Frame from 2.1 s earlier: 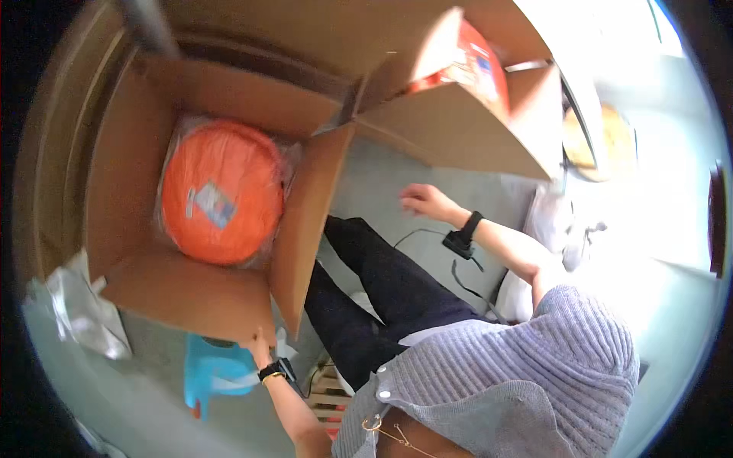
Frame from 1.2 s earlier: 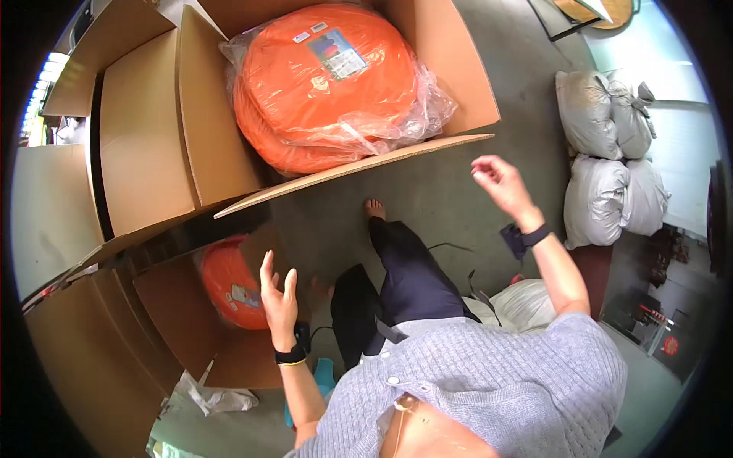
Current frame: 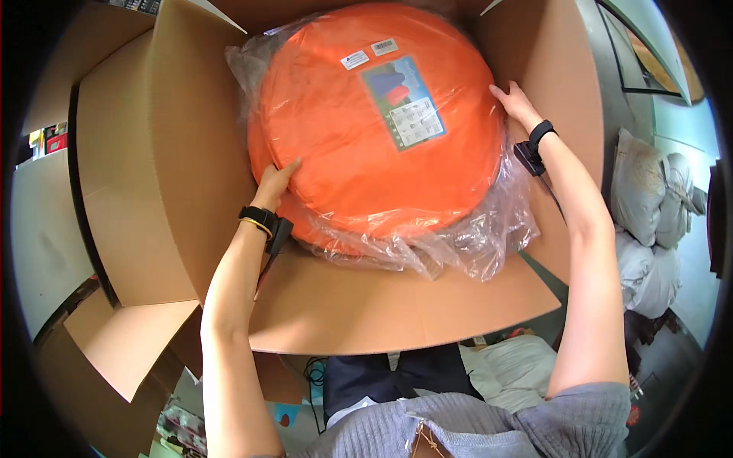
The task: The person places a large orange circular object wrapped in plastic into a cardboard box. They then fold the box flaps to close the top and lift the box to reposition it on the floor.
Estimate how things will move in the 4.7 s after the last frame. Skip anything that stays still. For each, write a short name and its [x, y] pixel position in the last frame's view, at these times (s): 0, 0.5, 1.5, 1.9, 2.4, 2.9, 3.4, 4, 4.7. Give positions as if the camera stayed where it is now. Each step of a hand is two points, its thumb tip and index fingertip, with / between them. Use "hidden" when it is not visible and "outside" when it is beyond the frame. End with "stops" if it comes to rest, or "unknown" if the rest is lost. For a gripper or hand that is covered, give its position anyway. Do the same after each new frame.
orange disc wrapped in plastic: [381, 120] [372, 138] [385, 117] [388, 118] [382, 113] [378, 103] [382, 105] [395, 121] [378, 125]
left hand: [299, 158]/[291, 161] [305, 197]/[303, 196] [291, 137]/[287, 135] [286, 151]/[266, 144] [270, 135]/[277, 133] [312, 144]/[261, 123] unknown
right hand: [488, 85]/[508, 81] [477, 96]/[490, 86] [499, 125]/[501, 130] [498, 128]/[506, 133] [497, 132]/[499, 137] [490, 140]/[510, 113] [453, 145]/[467, 86] [471, 258]/[459, 244] [454, 221]/[449, 192]

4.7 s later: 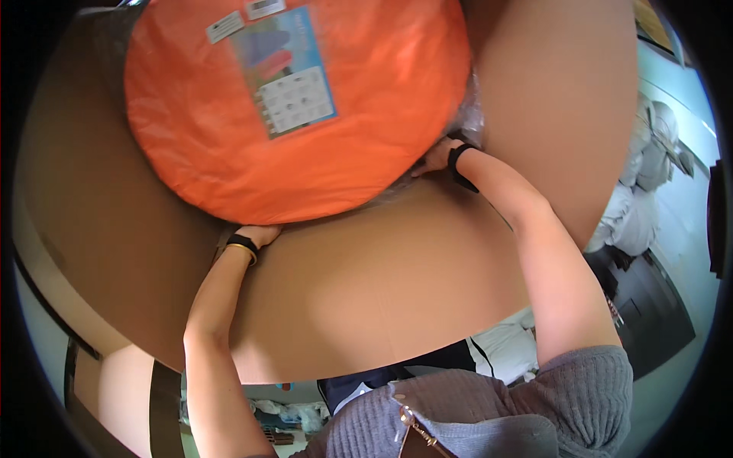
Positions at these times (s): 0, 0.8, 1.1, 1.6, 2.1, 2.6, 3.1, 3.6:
orange disc wrapped in plastic: [295, 89] [287, 75] [268, 69] [168, 57] [124, 196] stops
large cardboard box: [321, 155] [321, 155] [321, 155] [321, 155] [297, 78] [303, 86] [306, 102] [315, 104]
left hand: [285, 217]/[284, 200] [278, 202]/[277, 185] [269, 243]/[258, 225] [241, 205]/[183, 179] [248, 206]/[188, 173] [243, 197]/[187, 171] stops
right hand: [414, 178]/[404, 143] [466, 86]/[431, 94] [455, 86]/[442, 107] [616, 97]/[589, 38] unknown

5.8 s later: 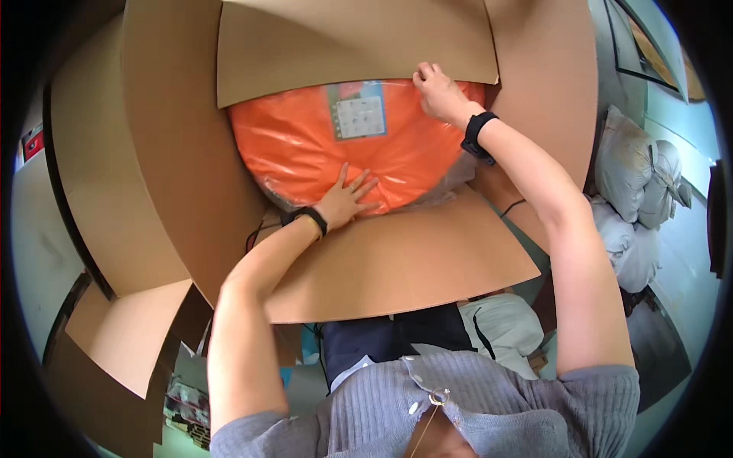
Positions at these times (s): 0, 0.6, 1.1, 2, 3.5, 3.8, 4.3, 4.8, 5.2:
large cardboard box: [361, 137] [368, 131] [360, 127] [364, 136] [369, 149] [366, 123] [347, 119] [354, 118] [342, 119]
left hand: [357, 212]/[377, 199] [279, 50]/[246, 41] [282, 74]/[254, 57] [301, 86]/[284, 61] [310, 79]/[296, 72] [331, 77]/[302, 53] [262, 91]/[265, 42] [263, 67]/[264, 39] outside
right hand: [425, 91]/[422, 81] [450, 43]/[467, 27] [447, 72]/[468, 53] [440, 63]/[461, 44] [408, 240]/[409, 233] [386, 135]/[389, 139] [377, 124]/[380, 124] [393, 136]/[393, 63] [391, 122]/[400, 60]

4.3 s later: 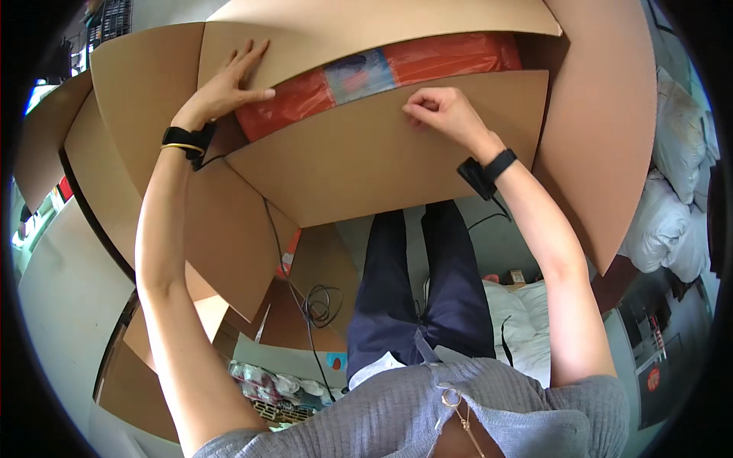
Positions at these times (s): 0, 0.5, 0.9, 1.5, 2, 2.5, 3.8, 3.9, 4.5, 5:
large cardboard box: [372, 109] [377, 110] [353, 123] [368, 99] [390, 84] [383, 86] [412, 77] [412, 78] [421, 70] [374, 82]
left hand: [273, 95]/[263, 42] [263, 73]/[261, 40] [106, 35]/[124, 17] [325, 149]/[281, 107] [329, 113]/[313, 77] [347, 114]/[322, 72] [369, 132]/[327, 69] [366, 132]/[324, 69] [366, 129]/[327, 66] [370, 126]/[328, 65]
right hand: [407, 110]/[411, 109] [426, 123]/[406, 40] [418, 111]/[412, 37] [417, 64]/[425, 40] [403, 86]/[406, 44] [403, 86]/[397, 44] [493, 63]/[527, 46] [497, 56]/[528, 45] [647, 268]/[648, 219] [493, 251]/[504, 172]

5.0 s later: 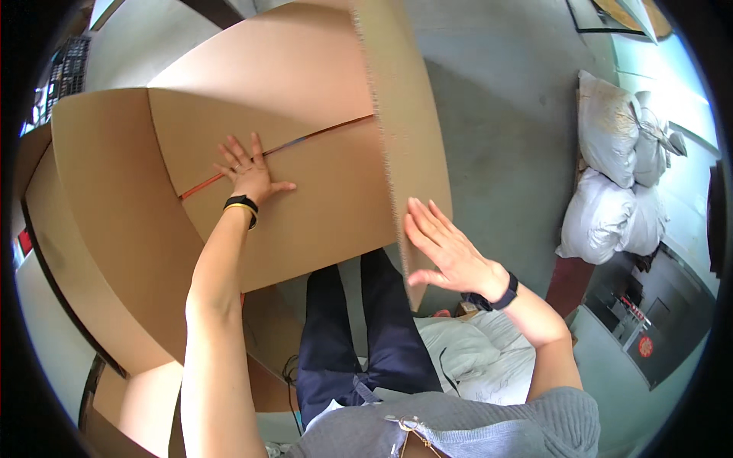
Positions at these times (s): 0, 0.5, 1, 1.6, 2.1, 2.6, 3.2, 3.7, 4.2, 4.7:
large cardboard box: [286, 149] [266, 161] [237, 174] [256, 162] [253, 166] [243, 170] [240, 176] [157, 211] [256, 169] [255, 173]
left hand: [291, 187]/[250, 132] [290, 187]/[251, 136] [205, 344]/[173, 317] [293, 291]/[247, 259] [145, 224]/[166, 215] [143, 286]/[158, 269] [171, 287]/[178, 280] [149, 378]/[140, 314] [229, 182]/[194, 173] [228, 177]/[197, 167]
right hand: [410, 288]/[405, 215] [347, 218]/[323, 154] [351, 215]/[327, 151] unknown

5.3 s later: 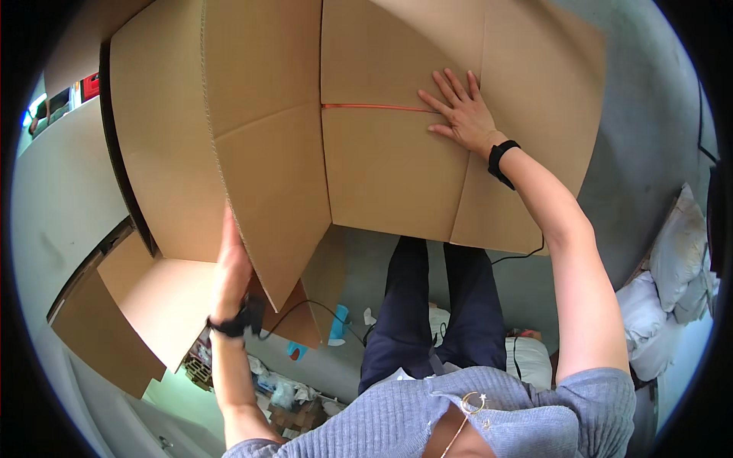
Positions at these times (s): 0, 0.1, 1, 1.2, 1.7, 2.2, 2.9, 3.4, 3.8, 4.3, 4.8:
large cardboard box: [418, 120] [425, 118] [456, 110] [443, 117] [445, 130] [452, 129] [461, 128] [456, 127] [466, 133] [450, 134] [455, 138]
large cardboard box: [300, 303] [300, 303] [300, 303] [300, 303] [300, 303] [253, 323] [281, 334] [341, 312] [366, 300] [352, 344] [369, 376]
left hand: [249, 240]/[241, 199] [330, 262]/[302, 195] [473, 202]/[436, 171] [477, 194]/[443, 164] [302, 261]/[291, 261] [317, 270]/[311, 268] [347, 309]/[348, 303] [424, 327]/[423, 323] [464, 336]/[450, 321] [371, 247]/[366, 249] [398, 330]/[392, 325]

